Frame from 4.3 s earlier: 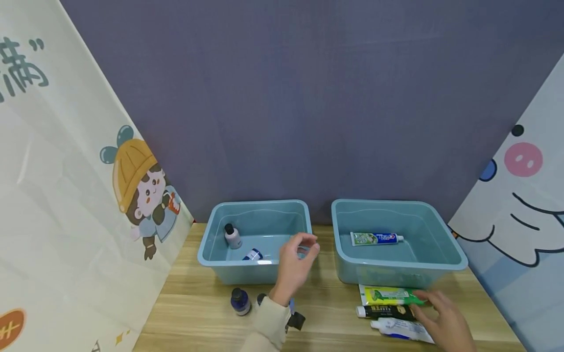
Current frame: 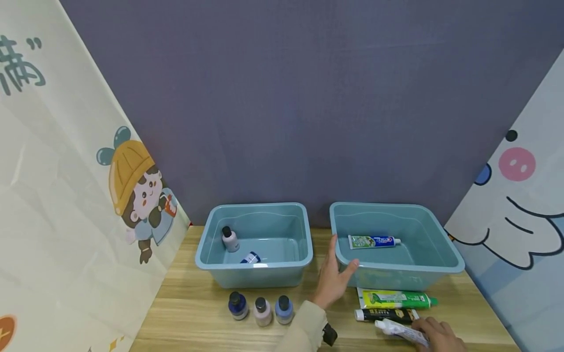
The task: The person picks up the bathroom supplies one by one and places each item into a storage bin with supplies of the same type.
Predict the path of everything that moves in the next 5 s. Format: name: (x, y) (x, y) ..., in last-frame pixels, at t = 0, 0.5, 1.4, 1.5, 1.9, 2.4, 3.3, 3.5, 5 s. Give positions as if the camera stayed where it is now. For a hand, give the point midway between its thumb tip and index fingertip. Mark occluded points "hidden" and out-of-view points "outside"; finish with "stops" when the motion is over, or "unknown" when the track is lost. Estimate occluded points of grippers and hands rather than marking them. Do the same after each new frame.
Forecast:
white toothpaste tube: hidden (411, 321) (417, 299) (417, 297) (418, 289) (417, 277) (409, 252) (410, 247) (403, 228)

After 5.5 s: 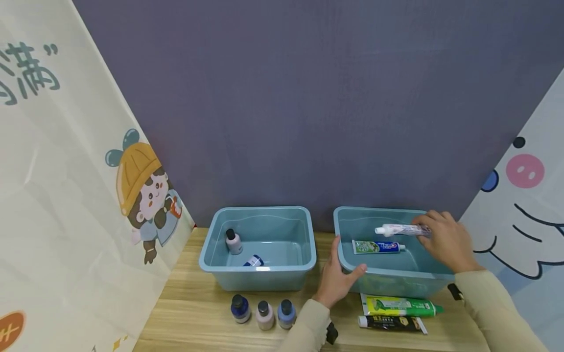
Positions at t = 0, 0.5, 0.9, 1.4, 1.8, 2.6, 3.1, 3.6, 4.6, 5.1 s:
white toothpaste tube: (406, 230) (402, 229) (395, 231) (390, 231) (386, 231) (382, 237) (381, 240) (383, 247) (394, 263) (394, 263)
right hand: (420, 234) (416, 232) (408, 232) (402, 231) (398, 232) (397, 241) (396, 244) (396, 245) (393, 234) (399, 243)

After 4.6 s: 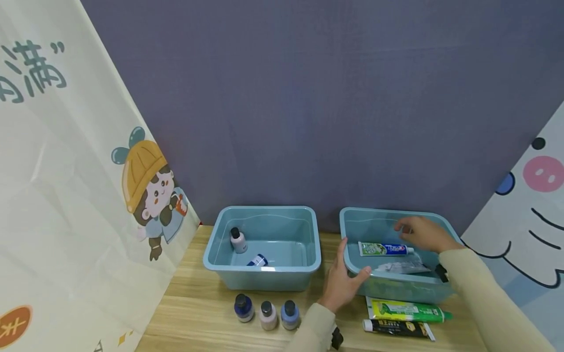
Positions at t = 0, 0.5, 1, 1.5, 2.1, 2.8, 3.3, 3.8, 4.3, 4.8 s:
right hand: (401, 236) (407, 246) (410, 265) (415, 283) (412, 312) (400, 336) (397, 337) stops

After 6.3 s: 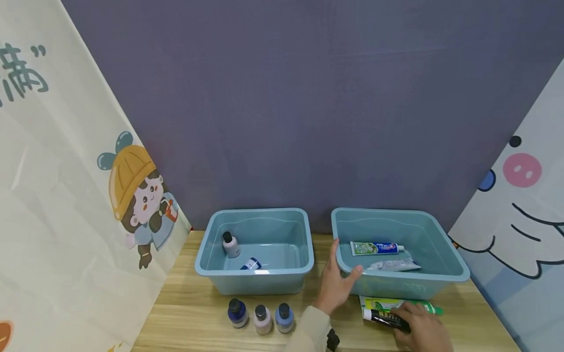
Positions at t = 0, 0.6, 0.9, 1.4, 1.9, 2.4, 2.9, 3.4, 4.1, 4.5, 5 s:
black toothpaste tube: (394, 321) (398, 312) (400, 309) (404, 303) (406, 297) (407, 291) (407, 286) (407, 279) (409, 266) (409, 261) (408, 253)
right hand: (396, 327) (402, 320) (404, 317) (409, 312) (412, 305) (413, 299) (415, 293) (412, 285) (418, 272) (417, 267) (414, 258)

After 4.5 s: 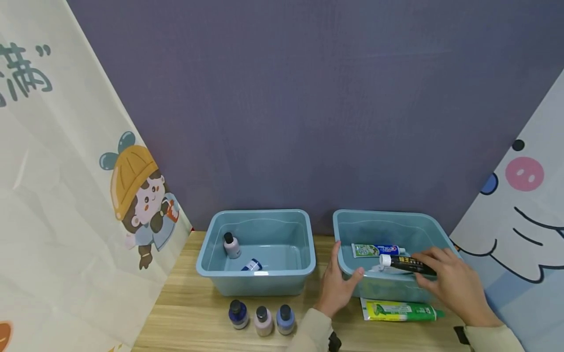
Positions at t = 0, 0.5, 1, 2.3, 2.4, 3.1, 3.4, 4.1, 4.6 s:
black toothpaste tube: (411, 264) (410, 256) (403, 248) (394, 234) (393, 234) (390, 233) (388, 236) stops
right hand: (419, 270) (417, 261) (407, 253) (399, 238) (399, 238) (394, 237) stops

